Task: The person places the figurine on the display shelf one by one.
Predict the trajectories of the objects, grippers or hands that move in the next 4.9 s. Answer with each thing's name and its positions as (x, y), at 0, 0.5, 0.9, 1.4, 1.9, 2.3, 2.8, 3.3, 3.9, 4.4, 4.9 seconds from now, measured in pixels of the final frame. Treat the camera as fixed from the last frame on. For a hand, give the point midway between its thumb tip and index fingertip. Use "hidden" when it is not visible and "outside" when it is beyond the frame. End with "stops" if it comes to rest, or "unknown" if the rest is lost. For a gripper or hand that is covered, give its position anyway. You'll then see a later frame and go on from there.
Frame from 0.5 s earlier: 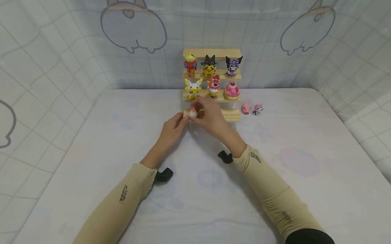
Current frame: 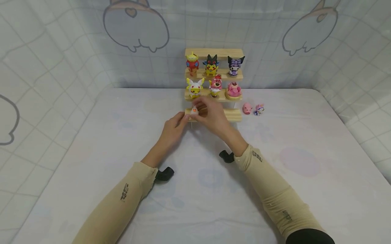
small pink and purple bunny figurine: (259, 109) (259, 109) (259, 109) (259, 109) (259, 109) (259, 109) (259, 109) (260, 109) (258, 102) (246, 104) (227, 108)
right hand: (186, 109) (187, 111) (196, 111) (218, 112) (232, 108) (250, 99) (257, 103) (255, 106) (252, 99) (240, 101) (221, 105)

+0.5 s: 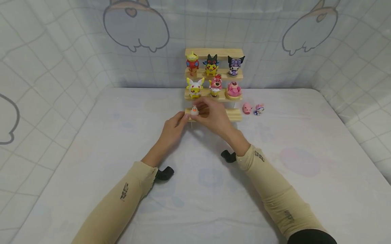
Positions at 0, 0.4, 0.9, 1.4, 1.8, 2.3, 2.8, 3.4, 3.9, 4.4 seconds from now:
small pink and purple bunny figurine: (259, 109) (259, 109) (259, 109) (259, 109) (259, 109) (259, 109) (260, 109) (258, 102) (246, 104) (227, 108)
right hand: (187, 110) (196, 111) (218, 112) (233, 107) (250, 99) (257, 102) (255, 106) (252, 99) (240, 101) (221, 105)

